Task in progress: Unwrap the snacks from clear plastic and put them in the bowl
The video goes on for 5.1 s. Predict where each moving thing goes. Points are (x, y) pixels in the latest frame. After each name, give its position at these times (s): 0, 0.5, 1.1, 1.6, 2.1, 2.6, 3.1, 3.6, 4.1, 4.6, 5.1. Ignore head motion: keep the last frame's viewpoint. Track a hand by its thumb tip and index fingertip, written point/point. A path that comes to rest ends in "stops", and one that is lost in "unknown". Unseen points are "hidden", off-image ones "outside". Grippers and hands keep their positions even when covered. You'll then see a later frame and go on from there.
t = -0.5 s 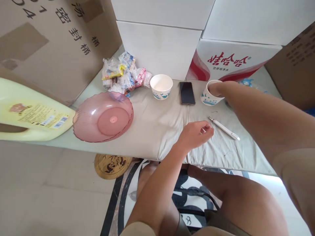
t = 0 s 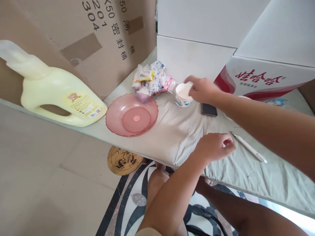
blue and brown snack packets: hidden (157, 89) (243, 135) (254, 144) (226, 130) (221, 128) (230, 132) (238, 147) (248, 144) (239, 144) (237, 145)
clear plastic wrap: hidden (156, 87) (244, 129) (255, 145) (227, 132) (223, 129) (230, 132) (225, 136) (236, 138) (227, 147) (225, 147)
white craft knife: (250, 147) hidden hidden hidden (251, 134) (232, 136) (252, 144) (263, 149) (262, 149) stops
right hand: (192, 92)/(186, 83) (162, 84)/(162, 83) (249, 138)/(254, 137) (273, 142)/(276, 141) (266, 143)/(257, 142) (251, 144)/(240, 144) (259, 149)/(256, 137) (259, 150)/(252, 141) (270, 151)/(263, 148) (247, 159)/(242, 158) (242, 155)/(239, 147)

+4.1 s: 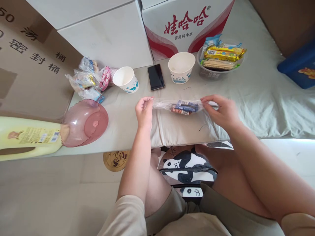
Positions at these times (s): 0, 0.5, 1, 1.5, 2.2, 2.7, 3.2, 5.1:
blue and brown snack packets: (185, 107) (179, 110) (181, 111) (190, 111) (259, 37) (253, 39) (256, 44) (214, 42)
clear plastic wrap: (173, 106) (169, 118) (171, 118) (171, 123) (182, 112) (181, 112) (179, 108) (178, 102)
left hand: (152, 99)/(151, 102) (154, 115)/(158, 116) (172, 114)/(171, 113) (163, 99)/(159, 105) (164, 97)/(161, 102) (165, 97)/(163, 103) (163, 98)/(162, 103) (162, 98)/(161, 103)
right hand: (205, 105)/(201, 104) (189, 121)/(186, 122) (186, 119)/(184, 113) (188, 116)/(184, 106) (256, 30)/(273, 15) (248, 42)/(261, 25) (254, 42)/(270, 21) (218, 41)/(218, 31)

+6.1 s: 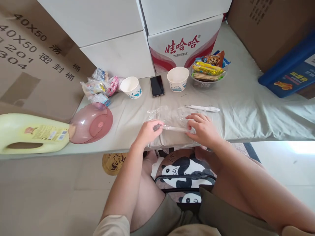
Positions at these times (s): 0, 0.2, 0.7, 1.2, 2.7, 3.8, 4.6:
clear plastic wrap: (175, 125) (174, 123) (176, 120) (175, 120) (170, 133) (179, 126) (182, 116)
left hand: (162, 128)/(166, 130) (154, 128)/(157, 125) (157, 125)/(151, 115) (152, 116)/(148, 115) (164, 117)/(168, 113) (171, 116)/(170, 113) (176, 115)/(174, 112)
right hand: (188, 131)/(191, 131) (195, 130)/(195, 126) (199, 112)/(205, 105) (201, 107)/(201, 105) (186, 128)/(186, 110) (187, 113)/(190, 102) (189, 115)/(189, 113)

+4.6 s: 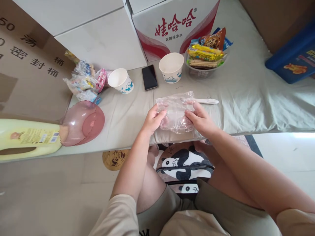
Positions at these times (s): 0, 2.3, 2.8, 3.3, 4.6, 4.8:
white paper cup with blue print: (171, 68) (171, 68) (172, 65) (190, 55) (213, 57) (213, 57)
clear bowl of snacks: (205, 58) (205, 58) (203, 58) (227, 57) outside outside
left hand: (168, 112)/(167, 108) (170, 64)/(171, 65) (169, 75)/(172, 73) (185, 66)/(185, 66) (183, 80)/(188, 66) (153, 104)/(158, 100)
right hand: (182, 112)/(183, 109) (188, 97)/(182, 98) (196, 80)/(194, 71) (229, 69)/(228, 71) (233, 72)/(230, 62) (196, 89)/(191, 81)

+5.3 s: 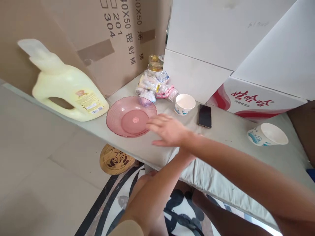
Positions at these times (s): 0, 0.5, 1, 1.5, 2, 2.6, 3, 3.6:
pink plastic bowl: (131, 117) (186, 104) (245, 122) (246, 125) stops
pink snack packets: (165, 91) (165, 91) (165, 91) (165, 91) (161, 93) (214, 132) (211, 142) (226, 152)
clear plastic wrap: (165, 91) (165, 91) (165, 91) (165, 91) (161, 92) (218, 130) (211, 142) (228, 152)
left hand: (203, 143)/(204, 142) (226, 157)/(226, 167) (231, 168)/(231, 170) (224, 163)/(224, 163) (198, 147)/(196, 152) (200, 134)/(204, 142) (223, 144)/(211, 134) (240, 164)/(224, 136)
right hand: (152, 142)/(145, 128) (208, 138)/(197, 136) (244, 136)/(236, 133) (186, 109)/(182, 101) (163, 94)/(160, 93) (220, 144)/(217, 131) (229, 165)/(238, 156) (246, 158)/(242, 158)

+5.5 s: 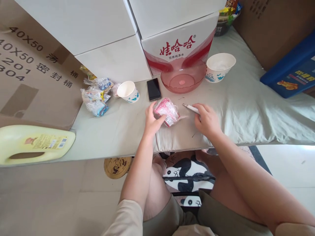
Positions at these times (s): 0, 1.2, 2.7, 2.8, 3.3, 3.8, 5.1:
white craft knife: (195, 110) (200, 114) stops
pink snack packets: hidden (170, 122) (184, 116) (192, 112) (176, 80) (180, 87) (180, 87)
clear plastic wrap: hidden (159, 120) (168, 123) (171, 122) (171, 117) (168, 120) (176, 124)
right hand: (196, 115)/(191, 106) (184, 122)/(181, 116) (187, 122)/(185, 116) (194, 117)/(193, 114) (179, 81)/(176, 75) (183, 132)/(180, 129) (211, 111)/(209, 108)

